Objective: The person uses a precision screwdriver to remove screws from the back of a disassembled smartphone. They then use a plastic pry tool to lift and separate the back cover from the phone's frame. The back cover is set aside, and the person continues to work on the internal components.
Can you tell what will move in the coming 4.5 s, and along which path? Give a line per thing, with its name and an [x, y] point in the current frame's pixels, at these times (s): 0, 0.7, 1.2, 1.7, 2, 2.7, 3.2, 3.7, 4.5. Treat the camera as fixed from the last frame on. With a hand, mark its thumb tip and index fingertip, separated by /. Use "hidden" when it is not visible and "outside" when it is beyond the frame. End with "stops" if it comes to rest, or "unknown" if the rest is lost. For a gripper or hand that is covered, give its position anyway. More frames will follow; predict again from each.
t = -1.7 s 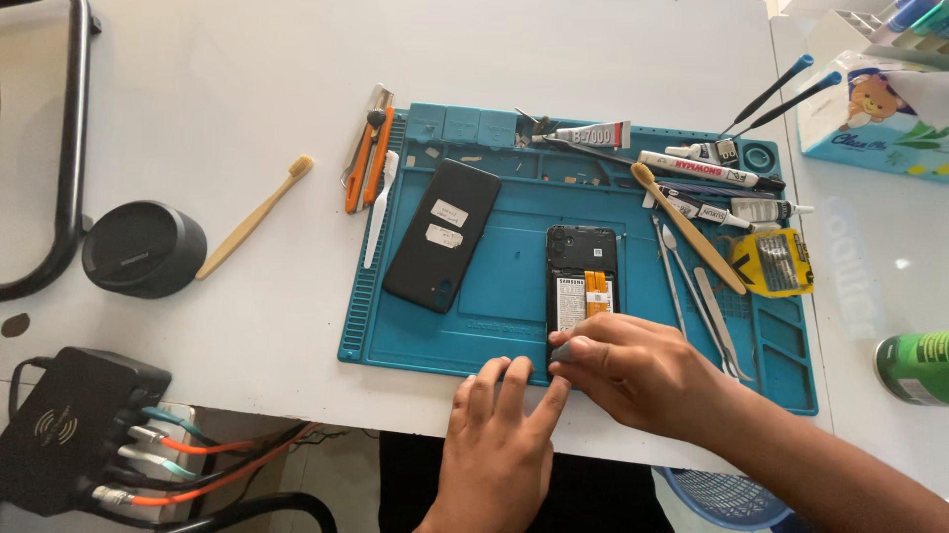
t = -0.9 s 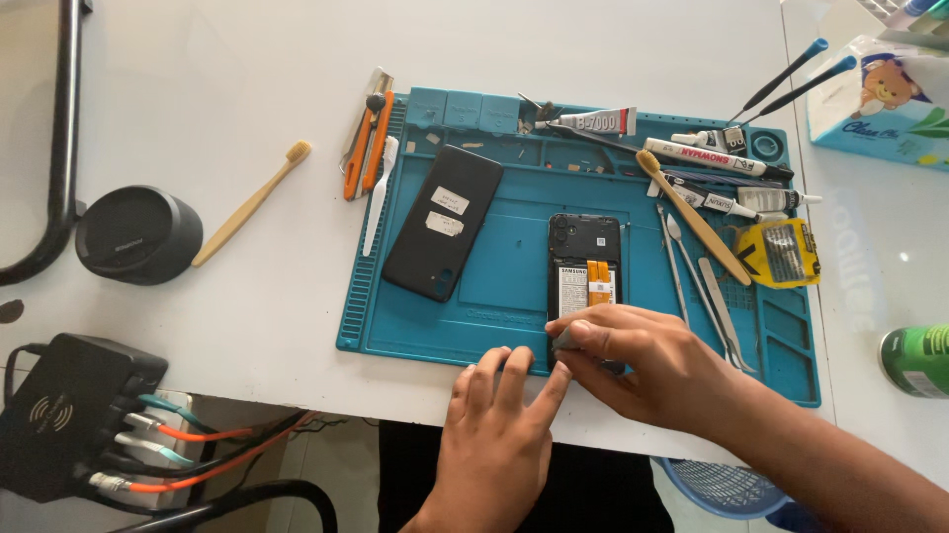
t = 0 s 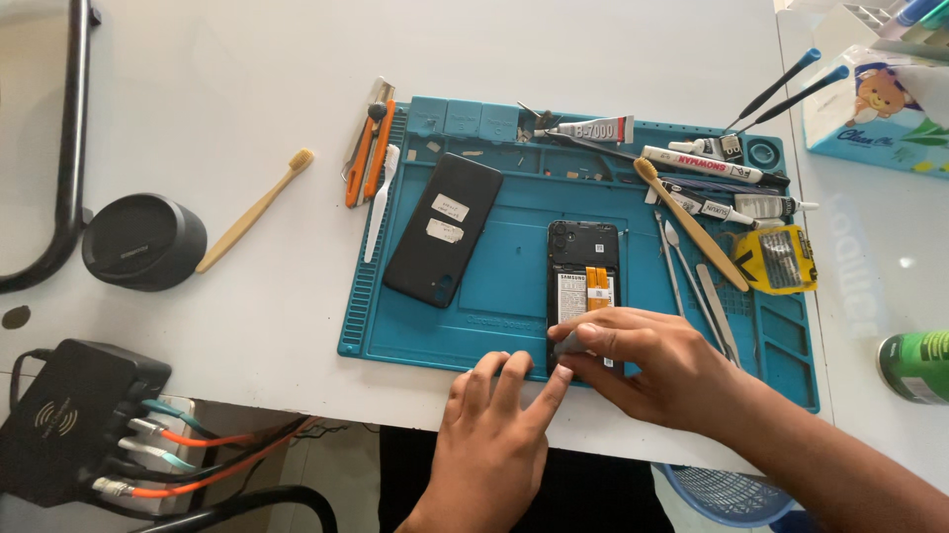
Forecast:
grey precision screwdriver: [571, 343] [570, 346] [573, 340] [585, 335] [663, 285] [695, 243] [693, 283] [698, 286] [685, 294]
left hand: [536, 421]/[563, 372] [527, 419]/[560, 376] [529, 418]/[563, 375] [523, 391]/[546, 356] [506, 253]/[502, 250] [522, 239]/[509, 248] [583, 302]/[586, 307] [583, 302]/[586, 308] [593, 318]/[591, 322]
right hand: [573, 375]/[580, 329] [562, 370]/[578, 331] [564, 369]/[578, 320] [576, 365]/[596, 316] [630, 309]/[702, 246] [671, 261]/[744, 212] [665, 303]/[766, 273] [669, 304]/[777, 282] [649, 324]/[742, 284]

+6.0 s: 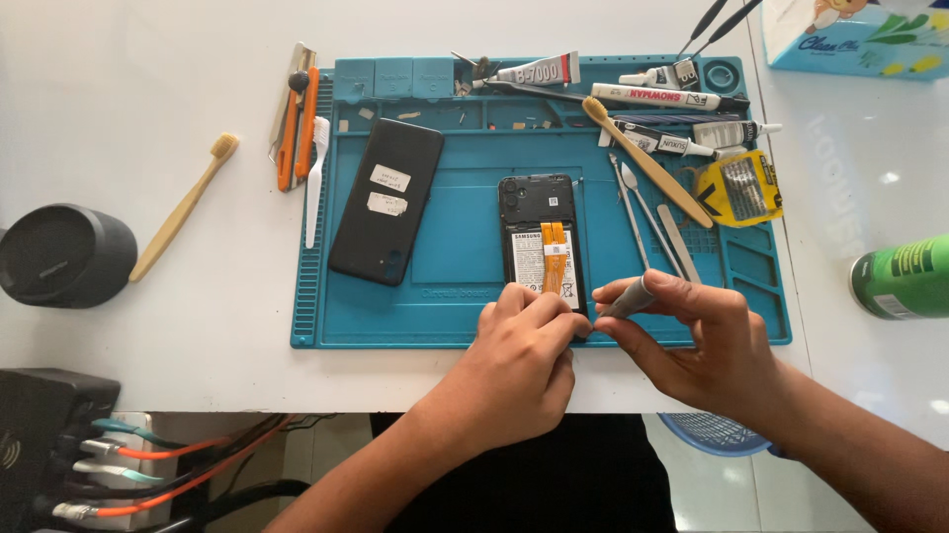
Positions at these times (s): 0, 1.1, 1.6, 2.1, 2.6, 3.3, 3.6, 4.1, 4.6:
grey precision screwdriver: [629, 301] [623, 311] [617, 314] [608, 321] stops
left hand: [566, 358]/[588, 332] [562, 362]/[586, 329] [559, 351]/[565, 328] stops
right hand: [606, 338]/[653, 279] [608, 348]/[637, 283] [619, 344]/[630, 291] [581, 350]/[611, 328] [589, 356]/[635, 306] [609, 358]/[624, 296] [611, 351]/[627, 294] [593, 356]/[636, 291] [593, 350]/[623, 295]

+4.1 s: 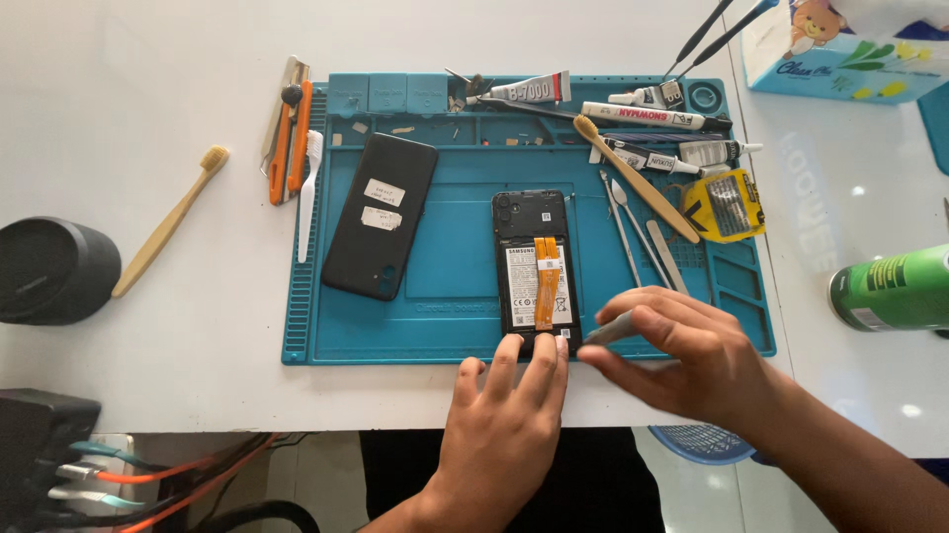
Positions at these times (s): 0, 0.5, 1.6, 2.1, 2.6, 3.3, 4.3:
grey precision screwdriver: [612, 330] [608, 335] [611, 343] [609, 333] [695, 256] [655, 167] [645, 160]
left hand: [553, 386]/[563, 342] [553, 382]/[564, 340] [550, 390]/[564, 343] [542, 387]/[558, 341] [532, 390]/[554, 351] [530, 332]/[533, 348] [502, 182]/[495, 192]
right hand: [587, 370]/[632, 307] [588, 364]/[619, 311] [597, 371]/[621, 328] [604, 368]/[618, 312] [673, 293]/[744, 216] [638, 184]/[691, 111] [628, 180]/[686, 117]

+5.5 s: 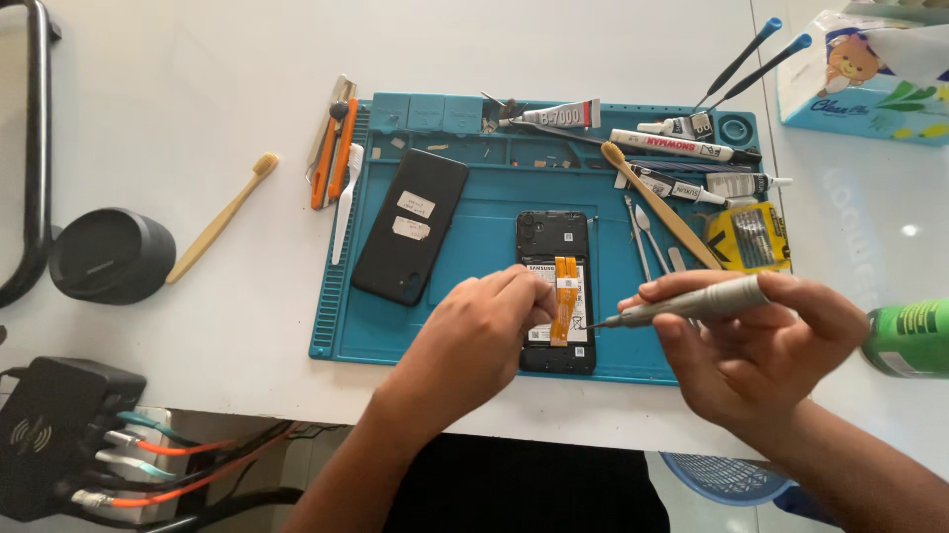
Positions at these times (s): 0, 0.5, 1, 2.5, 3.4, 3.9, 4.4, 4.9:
grey precision screwdriver: [685, 305] [670, 341] [666, 342] [559, 331] [545, 342] [520, 356] [514, 367] [510, 369]
left hand: [538, 312]/[540, 317] [544, 335]/[556, 341] [548, 335]/[557, 342] [504, 377]/[523, 358] [523, 382]/[521, 357] [524, 376]/[524, 354] stops
right hand: [661, 325]/[761, 293] [641, 358]/[749, 335] [637, 361]/[744, 339] [558, 369]/[582, 306] [544, 380]/[551, 317] [528, 375]/[533, 321] [526, 382]/[523, 337] [541, 376]/[524, 333]

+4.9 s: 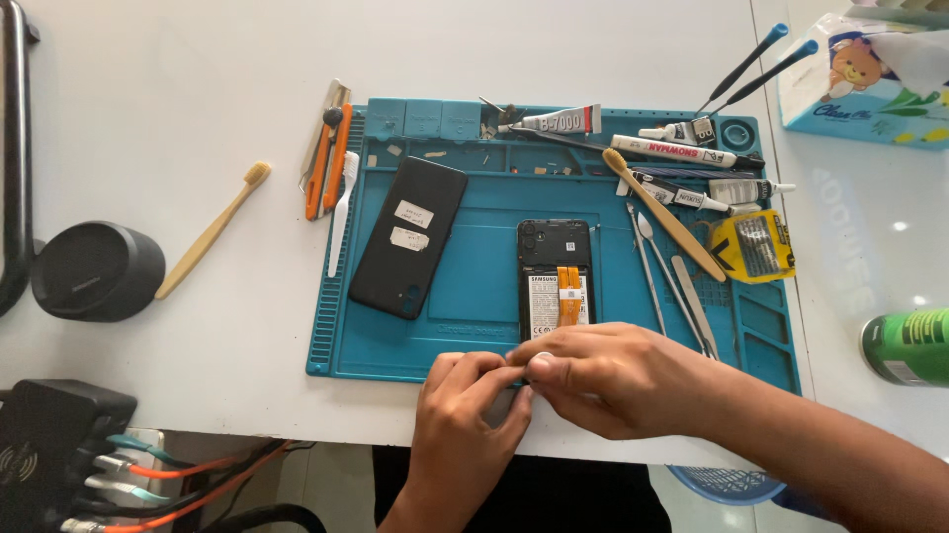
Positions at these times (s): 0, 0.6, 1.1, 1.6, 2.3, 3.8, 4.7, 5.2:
grey precision screwdriver: [513, 385] [511, 388] [513, 388] [509, 388] [507, 387] [510, 392] [689, 265] [648, 311]
left hand: [527, 387]/[525, 368] [527, 387]/[520, 375] [526, 388]/[528, 367] [526, 389]/[523, 368] [525, 388]/[520, 372] [524, 389]/[520, 369] [524, 392]/[521, 361] [535, 392]/[543, 376]
right hand: [545, 393]/[529, 354] [543, 388]/[522, 368] [540, 394]/[525, 353] [540, 395]/[523, 358] [541, 390]/[520, 352] [530, 413]/[525, 384] [683, 260]/[661, 203] [656, 330]/[625, 306]

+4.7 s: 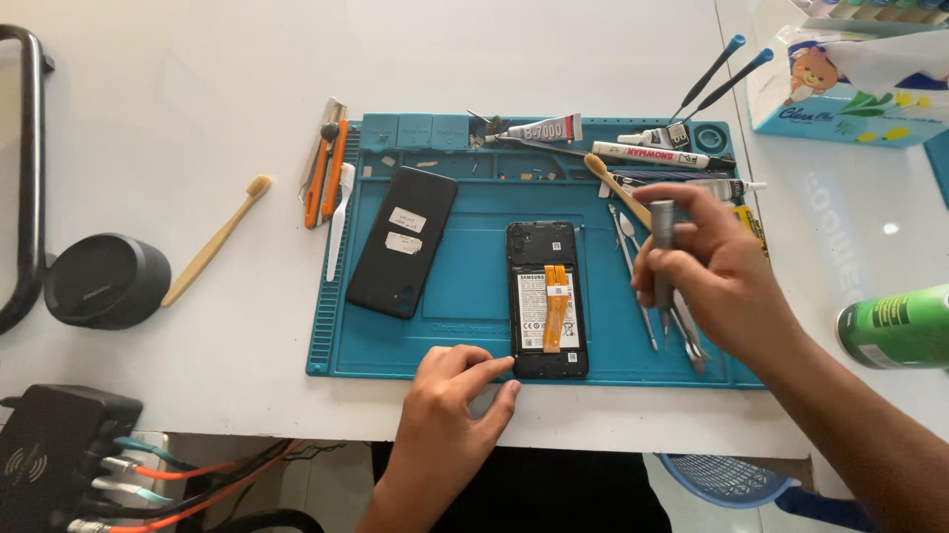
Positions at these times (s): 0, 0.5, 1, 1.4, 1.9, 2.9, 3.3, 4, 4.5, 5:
grey precision screwdriver: [663, 259] [631, 306] [622, 339] [614, 366] [605, 400] [624, 386] [627, 333] [640, 336] stops
left hand: [514, 387]/[511, 358] [525, 386]/[531, 370] [525, 380]/[527, 368] [529, 384]/[532, 369] [526, 383]/[541, 365] [535, 388]/[553, 359] [542, 348]/[505, 285] [516, 323]/[490, 278] [515, 309]/[499, 277] [522, 311]/[494, 272]
right hand: [657, 254]/[635, 202] [639, 324]/[609, 303] [582, 399]/[559, 377] [583, 407]/[558, 377] [588, 391]/[575, 367] [604, 386]/[585, 355] [593, 345]/[588, 285] [597, 350]/[591, 291] [599, 354]/[592, 292] [601, 356]/[592, 293]

